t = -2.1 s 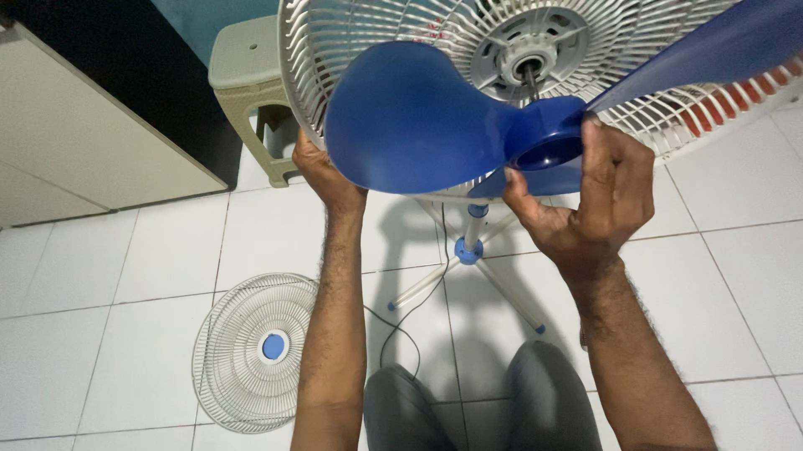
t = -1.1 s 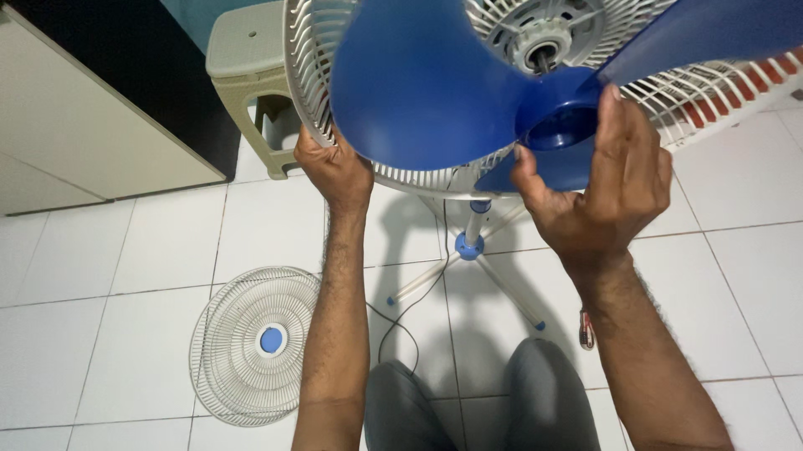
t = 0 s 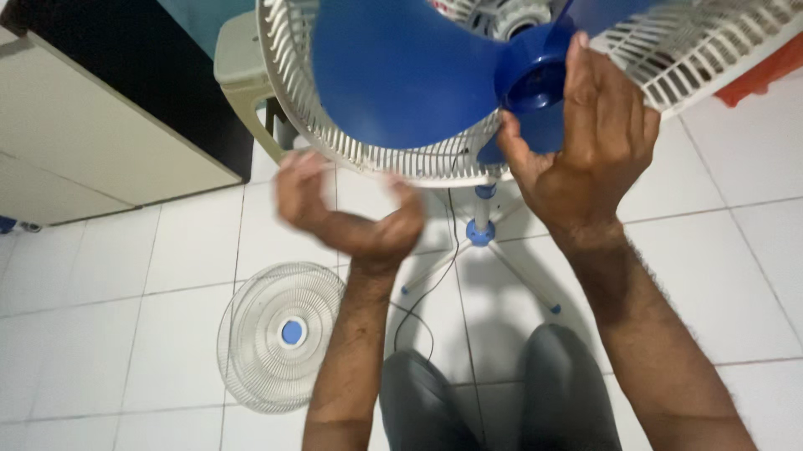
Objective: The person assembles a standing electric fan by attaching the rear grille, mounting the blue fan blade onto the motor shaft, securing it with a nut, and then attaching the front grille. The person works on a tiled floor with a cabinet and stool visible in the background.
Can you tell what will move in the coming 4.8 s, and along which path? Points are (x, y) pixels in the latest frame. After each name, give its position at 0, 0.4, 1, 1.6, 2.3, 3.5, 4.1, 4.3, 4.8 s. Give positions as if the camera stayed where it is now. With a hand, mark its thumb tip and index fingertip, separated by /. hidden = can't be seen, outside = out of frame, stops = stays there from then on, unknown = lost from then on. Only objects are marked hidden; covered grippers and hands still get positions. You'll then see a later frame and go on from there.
blue fan blade: (533, 69) (525, 97) (530, 78) (529, 67) (522, 67) (518, 49) (528, 45) (529, 45) (536, 47)
left hand: (391, 163)/(327, 145) (530, 116)/(536, 61) (515, 121)/(530, 60) (527, 118)/(528, 59) (534, 118)/(488, 64) (508, 91)/(507, 39) (514, 85)/(509, 41) stops
right hand: (512, 113)/(582, 42) (570, 156)/(623, 95) (622, 278)/(634, 273) (585, 247)/(593, 242) (592, 238)/(606, 246) (507, 119)/(526, 96) (508, 114)/(522, 86) (514, 107)/(537, 76) (513, 112)/(539, 82)

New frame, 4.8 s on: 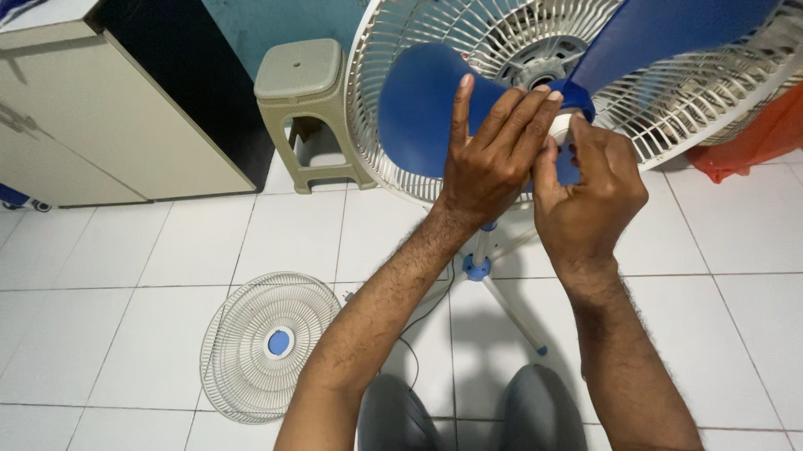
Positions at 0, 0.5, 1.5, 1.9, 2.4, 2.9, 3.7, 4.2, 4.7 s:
right hand: (549, 144)/(573, 124) (550, 140)/(565, 120) (553, 146)/(572, 133) (555, 144)/(573, 128) (552, 149)/(559, 133) (549, 148)/(562, 132) (552, 137)/(579, 124) (550, 139)/(567, 124) (552, 145)/(574, 122)

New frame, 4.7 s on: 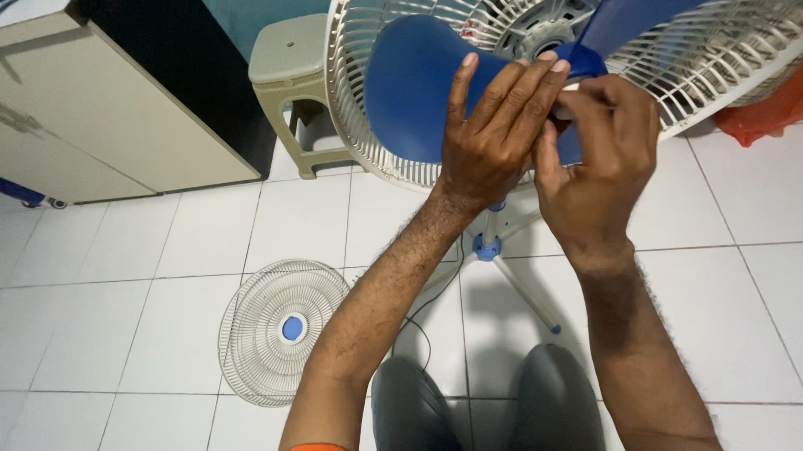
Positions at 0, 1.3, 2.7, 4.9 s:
left hand: (562, 111)/(561, 69) (560, 112)/(563, 71) (547, 102)/(559, 58) unknown
right hand: (553, 121)/(576, 95) (560, 113)/(593, 97) (559, 126)/(586, 105) (608, 188)/(604, 187)

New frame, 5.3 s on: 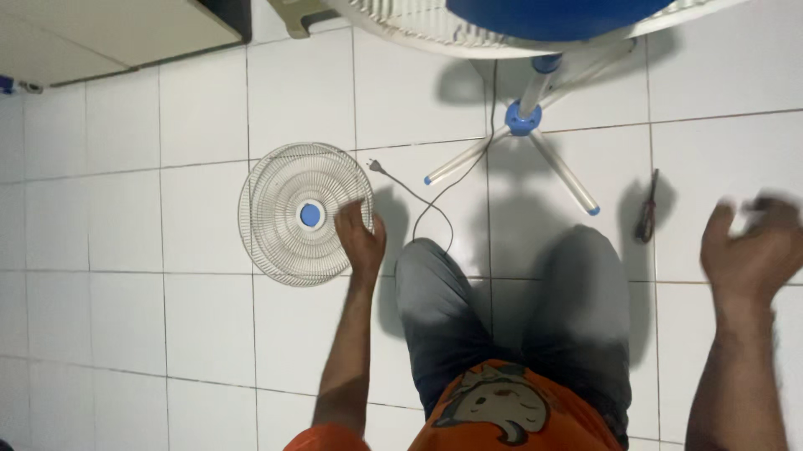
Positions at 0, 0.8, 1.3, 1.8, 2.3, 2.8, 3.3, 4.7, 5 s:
white front grille with blue center cap: (309, 214) (319, 203) (366, 236) (516, 173) (741, 199) hidden hidden hidden hidden
left hand: (379, 213)/(364, 199) (346, 249)/(342, 246) (248, 267)/(265, 278) (314, 192)/(341, 185) (351, 165)/(379, 165) (547, 284)/(521, 166) (421, 99)/(405, 51) outside outside
right hand: (728, 219)/(747, 216) (626, 260)/(642, 251) (565, 214)/(569, 209) (687, 196)/(646, 190) outside/(799, 194) outside unknown

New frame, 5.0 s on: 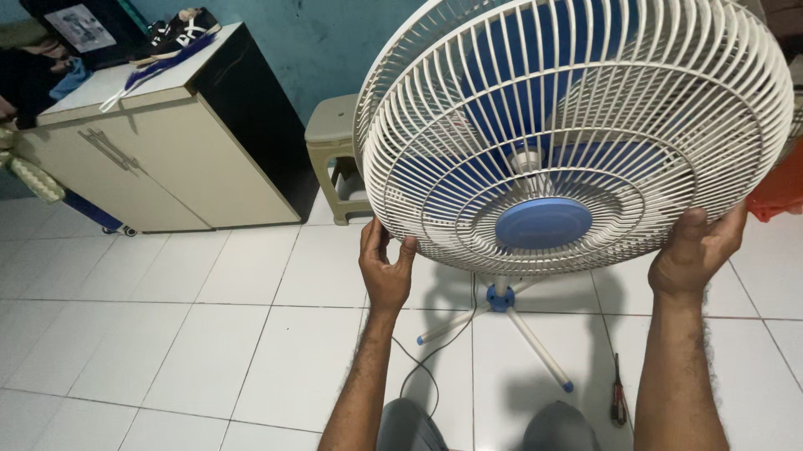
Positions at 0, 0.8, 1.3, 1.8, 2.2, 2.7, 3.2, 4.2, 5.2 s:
left hand: (416, 236)/(385, 206) (416, 232)/(384, 202) (422, 232)/(385, 199) (422, 231)/(382, 199) (419, 230)/(383, 199) (418, 230)/(381, 200) (415, 229)/(381, 202) (415, 228)/(376, 200) (411, 224)/(374, 193)
right hand: (695, 214)/(715, 165) (692, 200)/(697, 157) (690, 202)/(702, 154) (691, 195)/(698, 149) (687, 194)/(698, 148) (687, 192)/(699, 146) (681, 192)/(702, 145) (680, 199)/(703, 151) (677, 198)/(708, 156)

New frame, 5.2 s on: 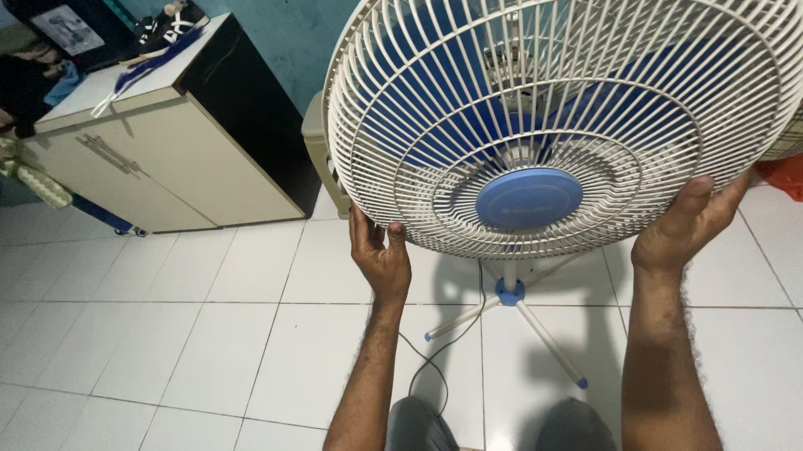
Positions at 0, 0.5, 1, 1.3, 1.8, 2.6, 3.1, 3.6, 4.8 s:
white front grille with blue center cap: (546, 135) (543, 136) (535, 141) (541, 140) (543, 133) (534, 149) (537, 149) (546, 144) (553, 146)
left hand: (399, 224)/(359, 191) (393, 224)/(350, 191) (379, 213)/(354, 180) (382, 216)/(356, 179) (380, 219)/(361, 173) (382, 225)/(384, 188) (372, 231)/(371, 176) (384, 218)/(374, 160) (379, 176)/(386, 129)
right hand: (701, 188)/(738, 134) (691, 192)/(736, 141) (688, 194)/(736, 142) (703, 198)/(750, 139) (693, 194)/(746, 131) (746, 194)/(678, 116) (696, 163)/(643, 150) (700, 162)/(641, 146) (691, 152)/(652, 137)

